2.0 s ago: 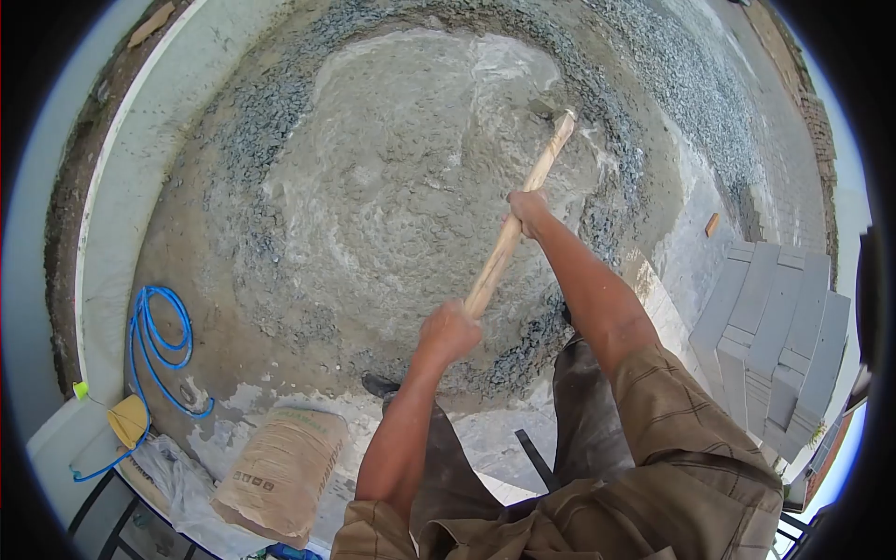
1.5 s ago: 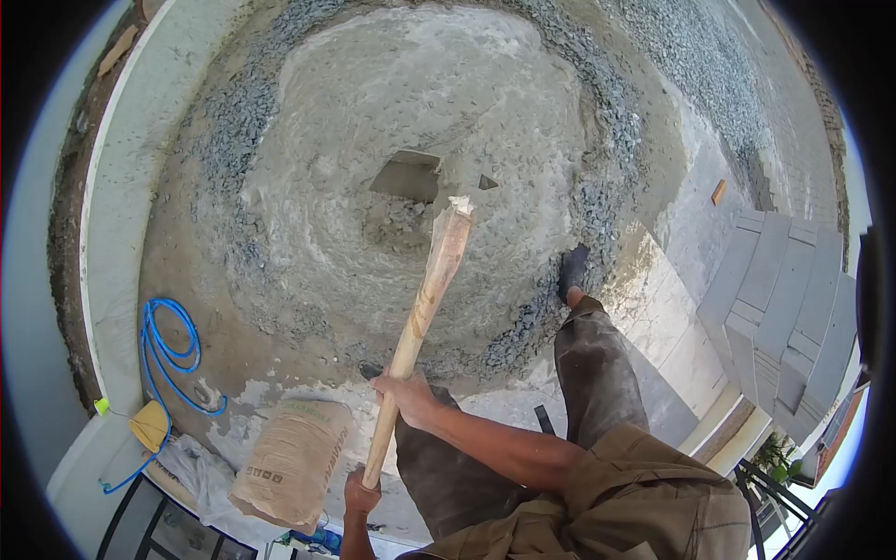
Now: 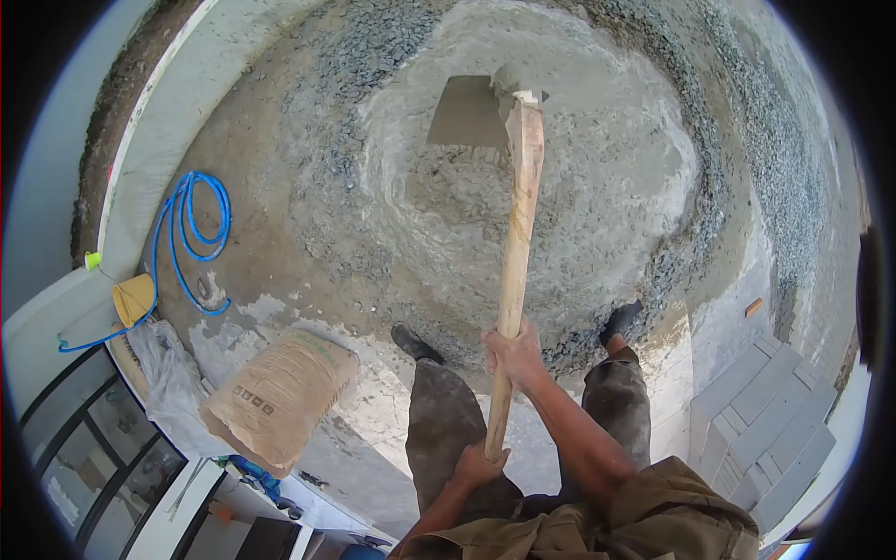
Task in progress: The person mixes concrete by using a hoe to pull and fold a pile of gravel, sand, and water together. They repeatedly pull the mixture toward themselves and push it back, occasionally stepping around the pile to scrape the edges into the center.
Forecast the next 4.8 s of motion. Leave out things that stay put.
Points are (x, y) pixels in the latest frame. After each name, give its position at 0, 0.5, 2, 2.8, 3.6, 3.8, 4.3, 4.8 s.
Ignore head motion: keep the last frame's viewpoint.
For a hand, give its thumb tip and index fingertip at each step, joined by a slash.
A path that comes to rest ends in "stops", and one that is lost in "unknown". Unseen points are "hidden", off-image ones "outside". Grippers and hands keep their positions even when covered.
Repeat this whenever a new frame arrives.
wooden-handled hoe: (517, 252) (511, 238) (461, 114) (571, 213) (589, 276) (598, 209) (528, 249) (677, 195)
left hand: (507, 444)/(496, 436) (554, 384)/(541, 387) (450, 256)/(431, 254) (589, 414)/(581, 405) (667, 420)/(661, 424) (636, 396)/(628, 393) (627, 355)/(621, 359) (671, 371)/(660, 360)
right hand: (486, 325)/(498, 319) (495, 246)/(505, 247) (440, 119)/(458, 116) (549, 308)/(562, 291) (604, 333)/(607, 316) (593, 290)/(603, 285) (526, 272)/(534, 272) (660, 234)/(668, 227)

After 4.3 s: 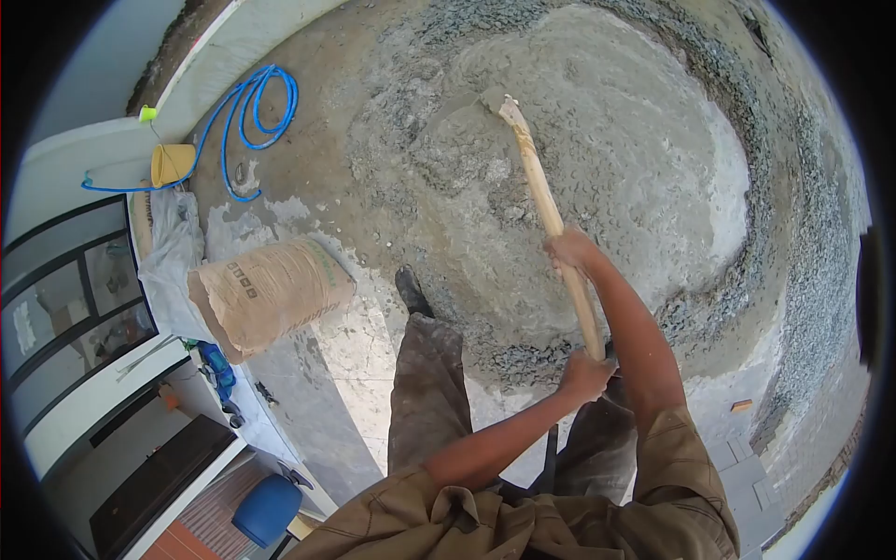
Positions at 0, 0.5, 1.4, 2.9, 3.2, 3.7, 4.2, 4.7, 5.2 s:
wooden-handled hoe: (553, 224) (709, 222) (488, 311) (565, 246) (695, 260) (552, 278) (473, 335) (683, 287) (532, 292)
left hand: (611, 364)/(604, 368) (649, 397)/(641, 382) (378, 419)/(365, 415) (459, 351)/(446, 347) (618, 332)/(608, 317) (437, 341)/(435, 325) (338, 434)/(330, 428) (582, 357)/(572, 342) (418, 366)/(418, 353)
right hand: (544, 246)/(551, 249) (681, 251)/(692, 250) (505, 272)/(507, 275) (579, 210)/(579, 212) (718, 224)/(716, 228) (584, 244)/(583, 249) (480, 309)/(483, 313) (700, 259)/(701, 264) (562, 261)/(563, 267)

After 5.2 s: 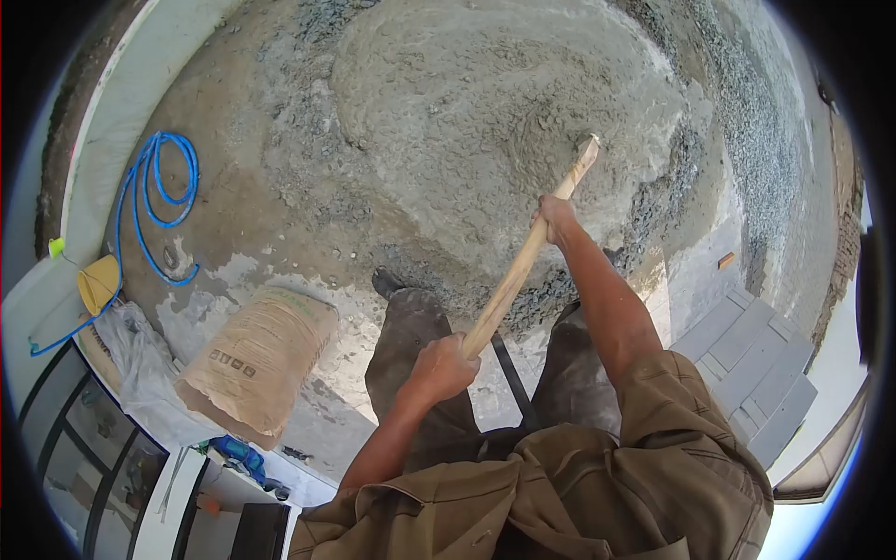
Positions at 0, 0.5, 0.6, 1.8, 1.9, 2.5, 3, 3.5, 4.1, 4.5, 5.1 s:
wooden-handled hoe: (535, 241) (503, 330) (503, 261) (447, 92) (404, 96) (585, 217) (661, 140) (668, 233) (717, 192) (744, 156) (547, 227)
left hand: (475, 358)/(464, 346) (427, 484)/(419, 482) (500, 415)/(485, 414) (495, 250)/(483, 254) (456, 217)/(450, 229) (676, 334)/(669, 335) (657, 259)/(635, 258) (763, 319)/(734, 281) (661, 269)/(673, 227) (673, 226)/(663, 214) (537, 382)/(523, 379)
right hand: (540, 200)/(541, 206) (490, 305)/(495, 308) (490, 230)/(496, 231) (413, 59)/(439, 52) (374, 59)/(397, 46) (559, 209)/(558, 187) (644, 104)/(646, 110) (603, 186)/(606, 188) (712, 164)/(712, 166) (749, 134)/(750, 134) (536, 230)/(540, 228)

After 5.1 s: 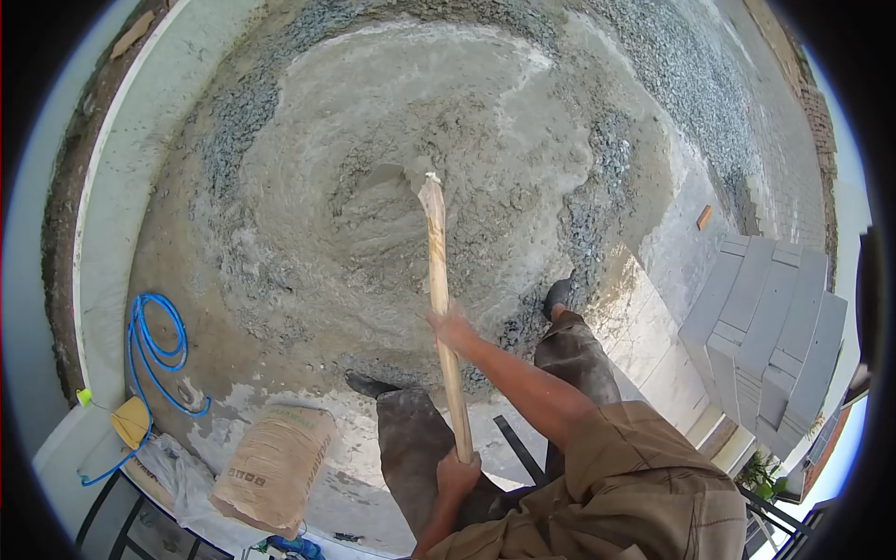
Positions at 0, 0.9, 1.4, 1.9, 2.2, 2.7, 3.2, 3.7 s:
wooden-handled hoe: (441, 308) (456, 318) (358, 288) (535, 271) (498, 219) (435, 403) (541, 290) (446, 381)
left hand: (476, 454)/(466, 452) (543, 458)/(535, 453) (455, 370)/(448, 372) (675, 398)/(668, 390) (497, 360)/(485, 350) (398, 537)/(389, 540) (490, 419)/(480, 413) (407, 505)/(398, 500)
right hand: (428, 318)/(437, 311) (448, 342)/(459, 325) (330, 274)/(341, 268) (530, 280)/(533, 251) (487, 173)/(497, 178) (406, 417)/(422, 406) (536, 253)/(539, 256) (437, 357)/(446, 354)

